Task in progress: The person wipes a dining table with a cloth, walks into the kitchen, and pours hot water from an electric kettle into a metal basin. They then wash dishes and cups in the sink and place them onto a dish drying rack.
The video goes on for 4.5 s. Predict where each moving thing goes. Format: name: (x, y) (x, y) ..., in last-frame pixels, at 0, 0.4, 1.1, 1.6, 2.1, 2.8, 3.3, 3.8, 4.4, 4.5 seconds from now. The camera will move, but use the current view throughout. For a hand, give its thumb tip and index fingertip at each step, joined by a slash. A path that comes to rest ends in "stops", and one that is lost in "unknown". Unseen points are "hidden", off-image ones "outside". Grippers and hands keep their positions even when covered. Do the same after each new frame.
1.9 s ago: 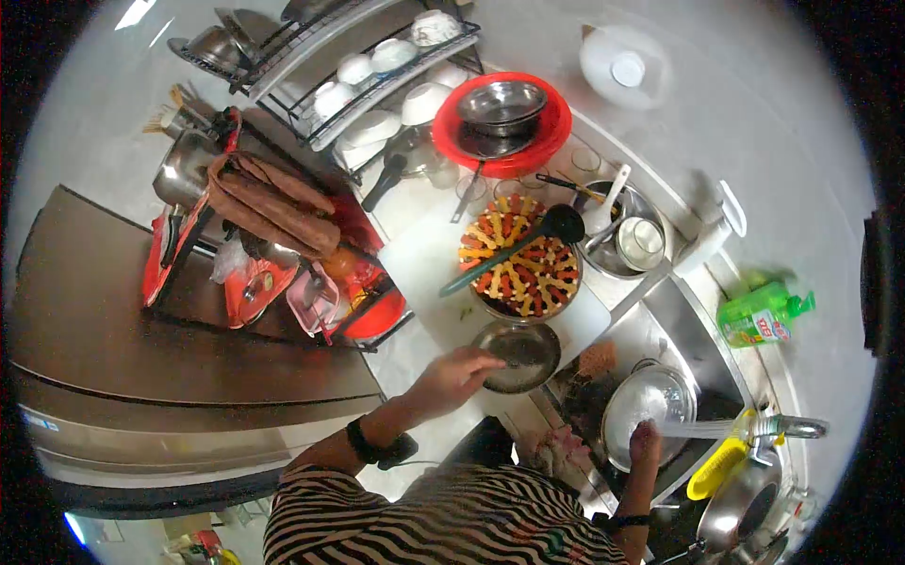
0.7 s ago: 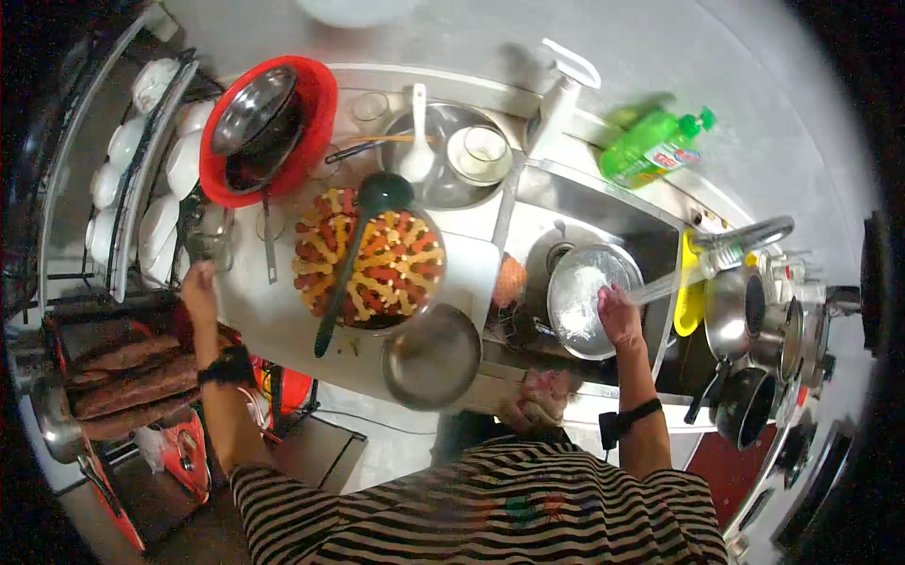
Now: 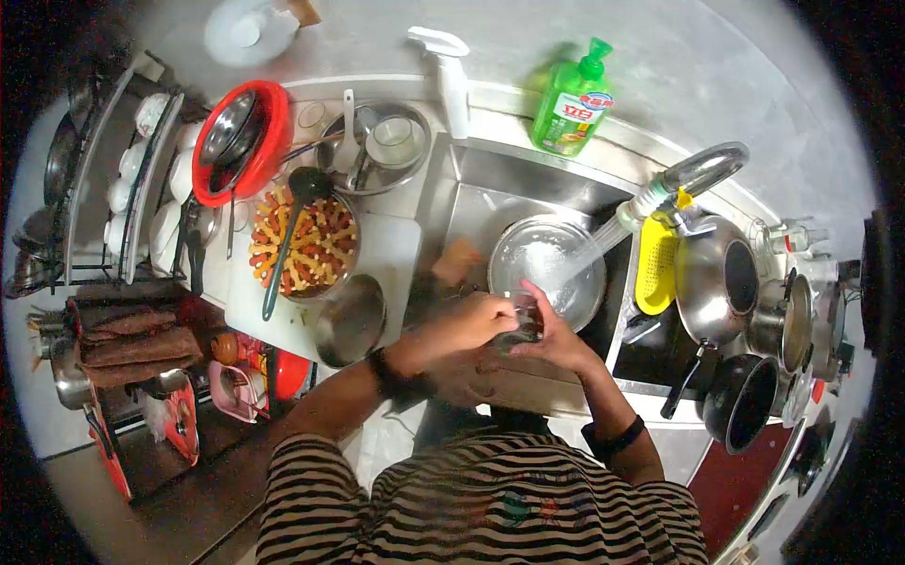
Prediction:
clear drinking glass: (520, 319) (556, 290) (549, 282) (561, 274) (531, 269) (533, 264) (534, 260) (550, 281) (543, 269) (544, 265)
yellow faucet knob: (683, 198) (683, 198) (683, 198) (683, 198) (683, 198) (699, 223) (706, 238) (691, 207) stops
left hand: (513, 320)/(508, 319) (537, 295)/(538, 279) (533, 262)/(534, 260) (553, 275)/(555, 275) (542, 280)/(537, 261) (527, 292)/(536, 266) (530, 287)/(542, 268) (547, 279)/(550, 261) (544, 272)/(540, 257) (551, 266)/(539, 251)
right hand: (515, 346)/(527, 280) (549, 307)/(566, 269) (537, 305)/(553, 267) (551, 300)/(575, 256) (574, 285)/(587, 259) (700, 225)/(718, 223) (706, 225)/(715, 208) (555, 289)/(552, 275) (555, 281)/(556, 255) (557, 274)/(563, 251)

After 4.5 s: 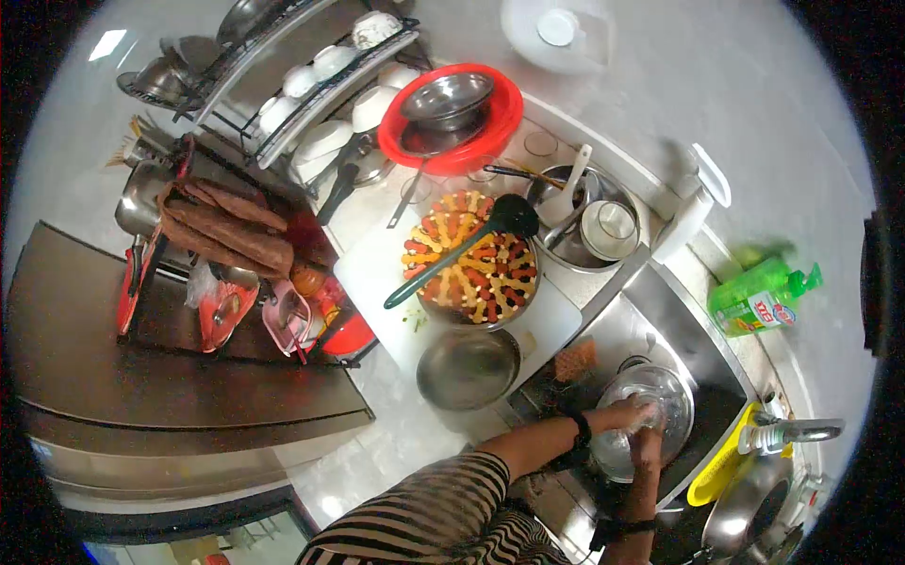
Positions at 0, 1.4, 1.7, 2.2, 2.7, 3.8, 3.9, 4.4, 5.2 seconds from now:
clear drinking glass: (646, 414) (377, 317) (334, 227) (332, 216) (295, 237) (371, 353) (374, 352) (365, 340) (273, 341)
clear drinking glass: (416, 191) (416, 191) (416, 191) (428, 193) (351, 229) (649, 410) (644, 405) (639, 412) (398, 249)
left hand: (648, 416)/(647, 396) (355, 306)/(393, 284) (323, 240)/(341, 228) (316, 215)/(335, 209) (283, 227)/(303, 222) (349, 342)/(393, 330) (353, 340)/(397, 329) (345, 327)/(389, 318) (258, 326)/(278, 324)
right hand: (647, 425)/(664, 408) (389, 304)/(400, 298) (344, 233)/(353, 202) (421, 222)/(422, 205) (364, 240)/(368, 243) (633, 415)/(633, 410) (630, 415)/(630, 405) (618, 416)/(637, 398) (654, 412)/(675, 401)

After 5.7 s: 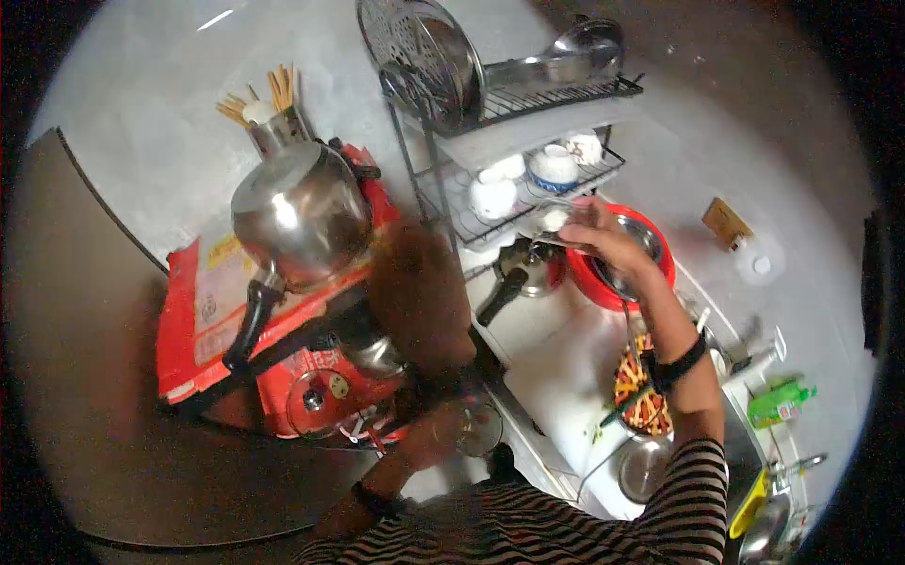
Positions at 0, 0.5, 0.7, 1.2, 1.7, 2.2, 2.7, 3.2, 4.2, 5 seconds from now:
clear drinking glass: (471, 428) (463, 400) (467, 406) (469, 406) (464, 402) (499, 357) (524, 245) (465, 189) hidden hidden
clear drinking glass: (552, 220) (487, 192) (478, 195) hidden hidden hidden hidden (425, 170) hidden hidden
stainless steel bowl: (537, 71) (537, 71) (537, 71) (537, 71) (537, 71) (537, 71) (537, 71) (537, 71) (537, 71) (497, 25)
left hand: (446, 403)/(471, 402) (452, 390)/(465, 380) (449, 388)/(467, 381) (452, 396)/(464, 379) (444, 400)/(455, 379) (492, 358)/(490, 336) (486, 341)/(499, 331) (467, 383)/(479, 379) (436, 389)/(457, 380) (391, 399)/(417, 390)
right hand: (567, 234)/(574, 207) (476, 210)/(487, 182) (476, 213)/(483, 174) (438, 186)/(445, 150) (435, 179)/(438, 148) (503, 371)/(489, 330) (544, 251)/(533, 230) (456, 194)/(469, 178) (587, 71)/(591, 74) (539, 4)/outside

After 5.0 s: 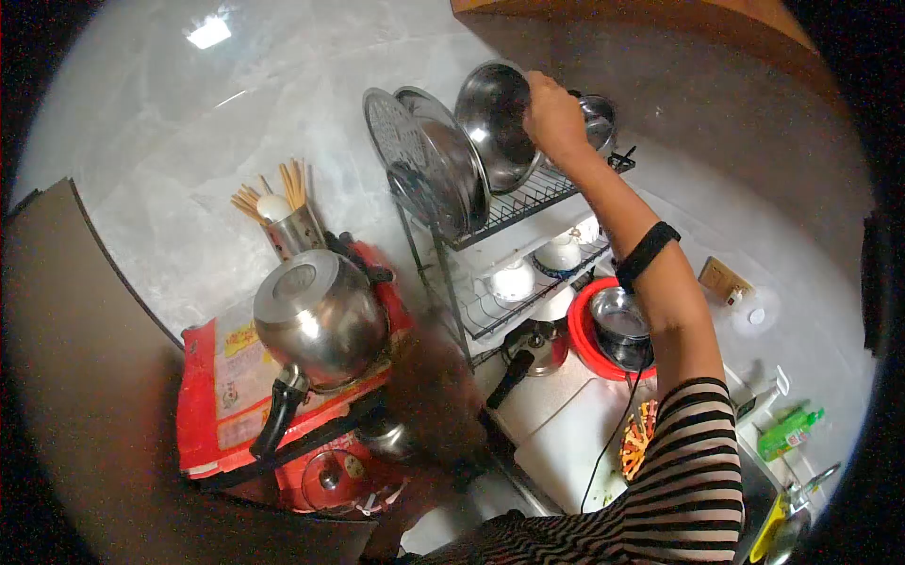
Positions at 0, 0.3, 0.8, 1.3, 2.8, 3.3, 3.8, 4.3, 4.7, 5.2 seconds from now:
short clear glass cup: hidden hidden hidden (735, 473) (722, 521) (711, 523) (696, 523) (729, 535) (737, 526) (711, 475)
stainless steel bowl: (498, 124) (474, 153) (508, 152) hidden hidden hidden hidden hidden hidden (510, 158)
left hand: (407, 480)/(432, 472) (414, 494)/(433, 481) (415, 521)/(434, 508) (485, 542)/(495, 528) (684, 538)/(684, 526) (686, 546)/(686, 531) (699, 548)/(701, 535) (732, 542)/(738, 525) (745, 535)/(751, 514) (701, 493)/(702, 489)
right hand: (537, 104)/(537, 87) (487, 133)/(485, 114) (542, 168)/(545, 147) (773, 406)/(765, 375) (731, 514)/(735, 515) (704, 532)/(717, 511) (701, 526)/(711, 512) (755, 512)/(737, 520) (743, 539)/(751, 510) (721, 507)/(731, 465)

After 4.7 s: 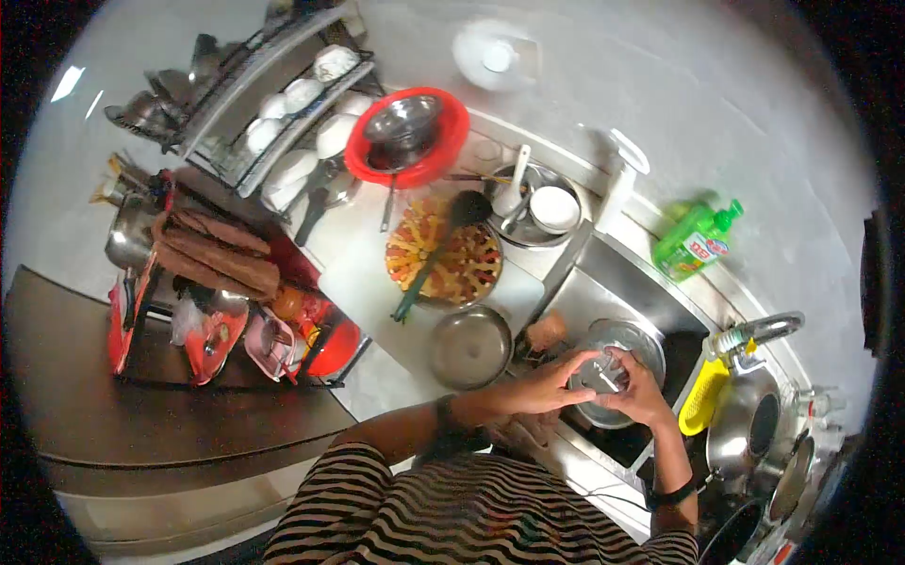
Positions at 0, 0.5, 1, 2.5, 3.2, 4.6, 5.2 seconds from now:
short clear glass cup: (604, 373) (425, 275) (228, 149) hidden hidden hidden hidden
left hand: (588, 393)/(598, 358) (375, 296)/(394, 292) (253, 257)/(261, 237) (281, 273)/(295, 263) (294, 292)/(306, 284) (322, 291)/(334, 289) (315, 289)/(326, 287)
right hand: (598, 400)/(613, 352) (384, 321)/(393, 255) (214, 168)/(226, 141) (259, 135)/(260, 125) (242, 120)/(242, 111) (462, 167)/(469, 151) (473, 161)/(479, 161)

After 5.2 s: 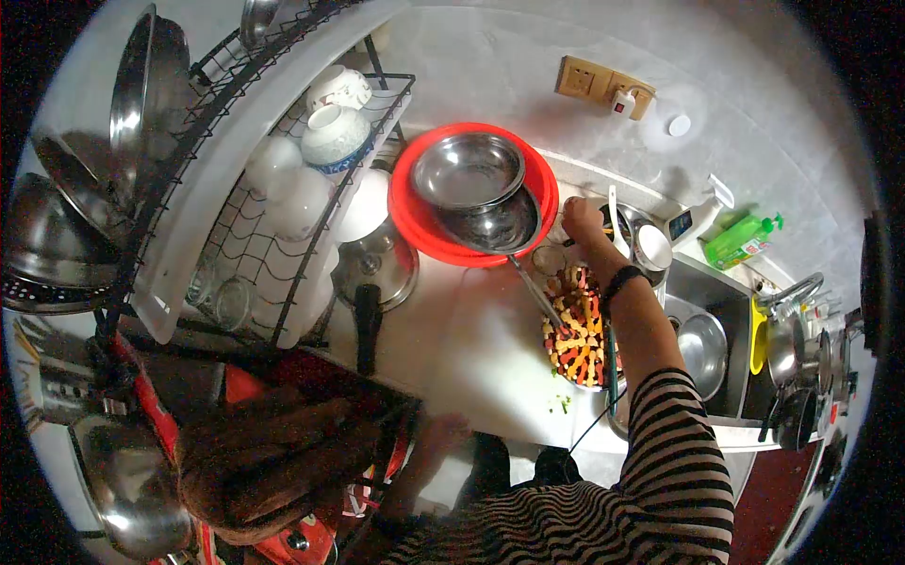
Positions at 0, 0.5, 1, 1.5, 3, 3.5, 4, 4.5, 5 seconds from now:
clear glass mug with handle: (568, 219) (584, 202) (625, 218) (756, 331) (694, 351) (683, 369) (693, 370) (688, 373) (679, 374)
clear drinking glass: (549, 260) (549, 260) (549, 260) (558, 252) (563, 233) (710, 343) (681, 348) (683, 345) (687, 342)
left hand: (463, 432)/(464, 419) (461, 438)/(462, 422) (471, 400)/(481, 390) (562, 288)/(573, 280) (594, 249)/(593, 251) (737, 325)/(726, 329) (698, 348)/(686, 344) (690, 353)/(688, 328) (704, 350)/(686, 337)
right hand: (570, 212)/(572, 211) (588, 196)/(588, 196) (642, 214)/(642, 218) (763, 332)/(762, 331) (692, 356)/(697, 341) (683, 368)/(688, 352) (697, 362)/(700, 342) (692, 360)/(701, 343) (683, 366)/(692, 347)

